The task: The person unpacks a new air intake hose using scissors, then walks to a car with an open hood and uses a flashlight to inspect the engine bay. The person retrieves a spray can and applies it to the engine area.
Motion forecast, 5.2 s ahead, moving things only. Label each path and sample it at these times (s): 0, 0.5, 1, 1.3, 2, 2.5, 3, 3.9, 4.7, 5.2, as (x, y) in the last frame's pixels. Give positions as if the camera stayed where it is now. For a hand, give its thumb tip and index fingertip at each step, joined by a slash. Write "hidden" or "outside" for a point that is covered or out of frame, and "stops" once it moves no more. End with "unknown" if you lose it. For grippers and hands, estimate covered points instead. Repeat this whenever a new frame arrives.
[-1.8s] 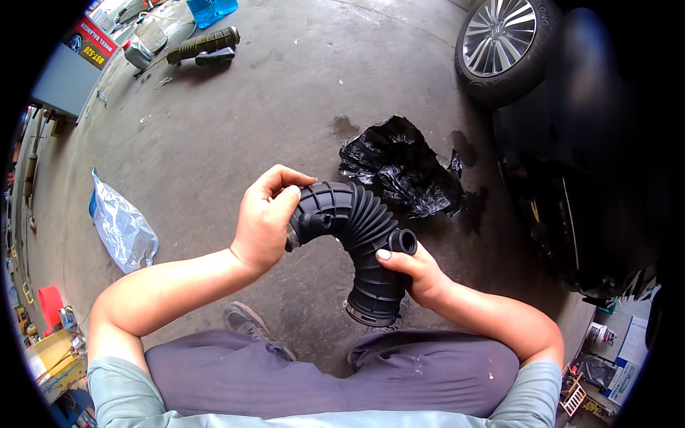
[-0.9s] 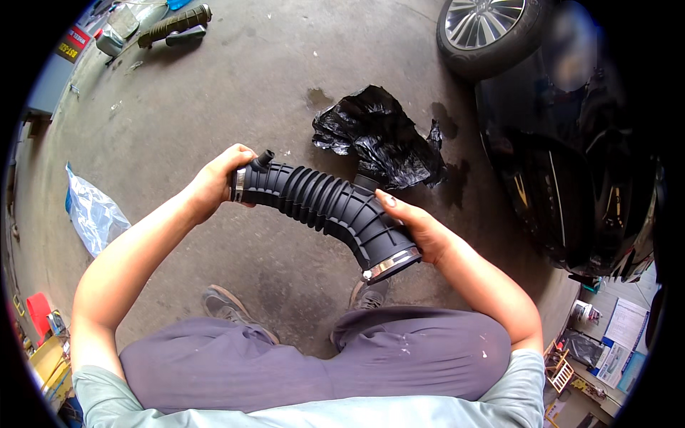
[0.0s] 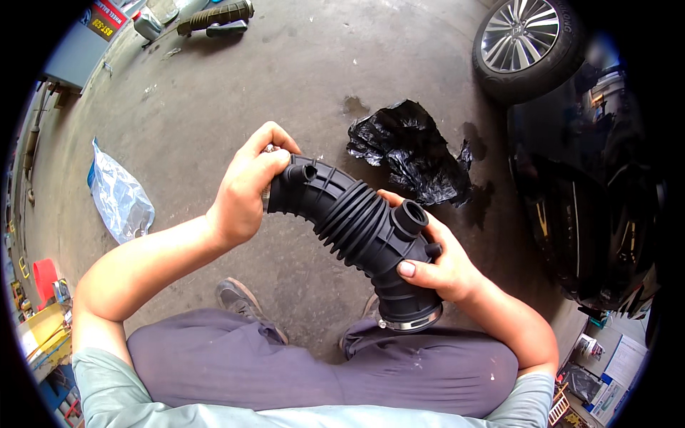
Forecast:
black ribbed air intake hose: (361, 227) (366, 212) (388, 264) (387, 284) (298, 179) (241, 135) stops
left hand: (281, 157)/(290, 158) (292, 155)/(299, 153) (317, 258)/(344, 195) (319, 291)/(363, 237) (236, 130)/(244, 111) (151, 225)/(158, 191) (186, 356)/(205, 334) outside unknown
right hand: (401, 268)/(381, 200) (402, 248)/(393, 190) (417, 244)/(393, 255) (418, 245)/(389, 255) (397, 264)/(372, 239) (479, 324)/(468, 288) (485, 356)/(480, 319) outside outside outside

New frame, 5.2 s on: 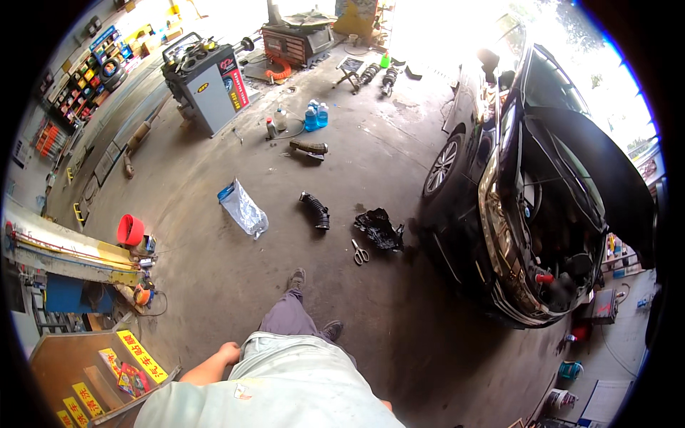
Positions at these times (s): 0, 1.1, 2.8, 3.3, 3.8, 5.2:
red flashlight: (544, 278) (544, 278) (544, 278) (544, 278) (544, 278) (589, 324)
left hand: (244, 349)/(241, 352) (204, 257)/(205, 261) unknown
right hand: (375, 395)/(373, 399) (338, 308)/(339, 311) (354, 318)/(352, 319) (376, 406)/(370, 406) (384, 407)/(378, 405) (588, 324)/(586, 322)

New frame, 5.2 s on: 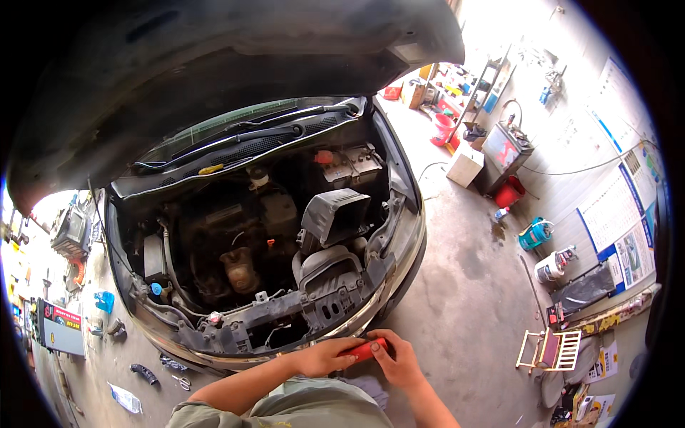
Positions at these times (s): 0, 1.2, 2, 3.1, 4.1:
red flashlight: (365, 351) (330, 194) (356, 189) (367, 189) (371, 189)
left hand: (354, 358)/(366, 343) (280, 203)/(278, 197) stops
right hand: (372, 345)/(373, 336) (352, 173)/(355, 159) (359, 178)/(361, 160) (365, 177)/(365, 158) (367, 170)/(366, 159)

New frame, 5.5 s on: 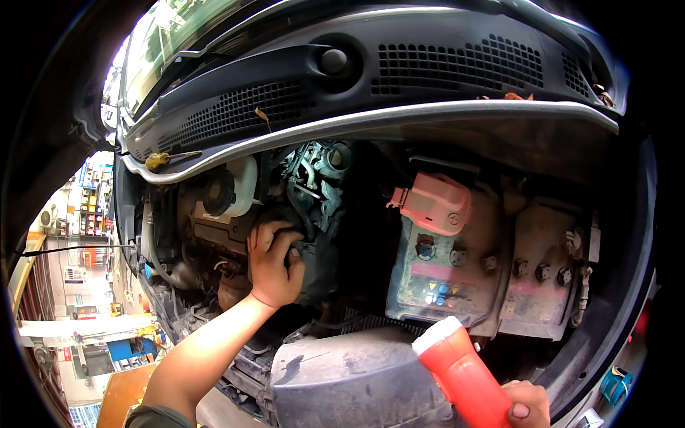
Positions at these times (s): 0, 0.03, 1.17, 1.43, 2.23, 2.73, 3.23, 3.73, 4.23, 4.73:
red flashlight: (462, 376) (461, 376) (470, 372) (467, 373) (490, 368) (470, 378) (470, 384) (481, 383) (486, 373) outside
left hand: (293, 254)/(298, 238) (293, 254)/(298, 238) (293, 255)/(298, 238) (292, 255)/(297, 238) (294, 254)/(300, 238) (294, 255)/(300, 238) (293, 255)/(298, 238) (292, 253)/(298, 238) (297, 246)/(289, 226) outside
right hand: (470, 415)/(521, 397) (469, 414)/(519, 397) (476, 417)/(523, 399) (477, 415)/(525, 397) (546, 390)/(512, 397) outside/(510, 394) outside/(496, 410) (502, 423)/(510, 384) (476, 421)/(546, 391) outside

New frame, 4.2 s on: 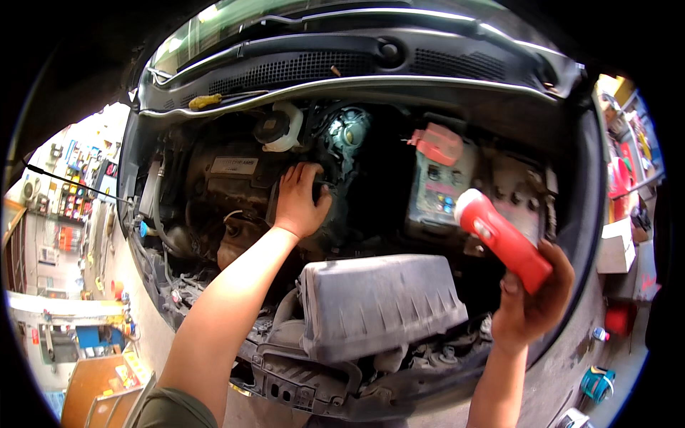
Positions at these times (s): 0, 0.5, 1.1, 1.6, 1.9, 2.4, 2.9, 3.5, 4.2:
red flashlight: (501, 240) outside outside outside (197, 420) (153, 373) (128, 335) (110, 289) (100, 244)
left hand: (325, 190)/(322, 171) outside outside outside (202, 420)/(207, 422) (179, 389)/(185, 392) (130, 335)/(133, 339) (120, 310)/(124, 317) (101, 242)/(103, 245)
right hand: (506, 285)/(549, 252) outside outside (209, 420)/(212, 411) (160, 361)/(164, 353) (185, 312)/(194, 308) (171, 288)/(178, 284) (95, 220)/(99, 225) (98, 200)/(101, 197)

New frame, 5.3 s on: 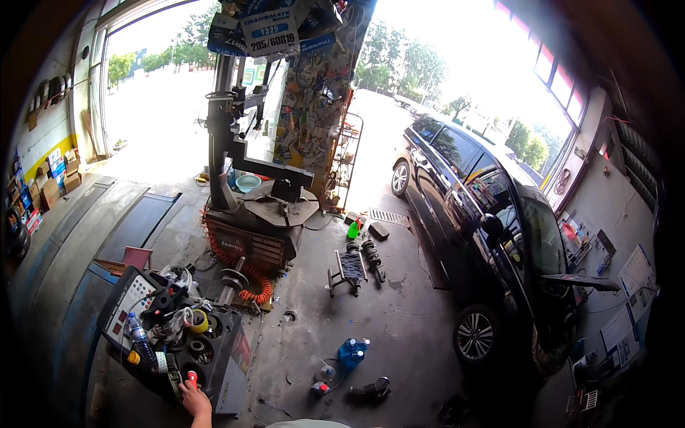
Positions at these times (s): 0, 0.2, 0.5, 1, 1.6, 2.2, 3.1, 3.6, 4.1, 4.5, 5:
left hand: (199, 391)/(189, 384) (204, 397)/(192, 387) (207, 399)/(190, 387) outside/(245, 427) (259, 393)/(251, 395) (315, 427)/(305, 424) outside outside unknown
right hand: outside outside (392, 407)/(393, 411) (398, 409)/(398, 409) (380, 400)/(378, 400) (356, 414)/(355, 415) outside outside outside unknown

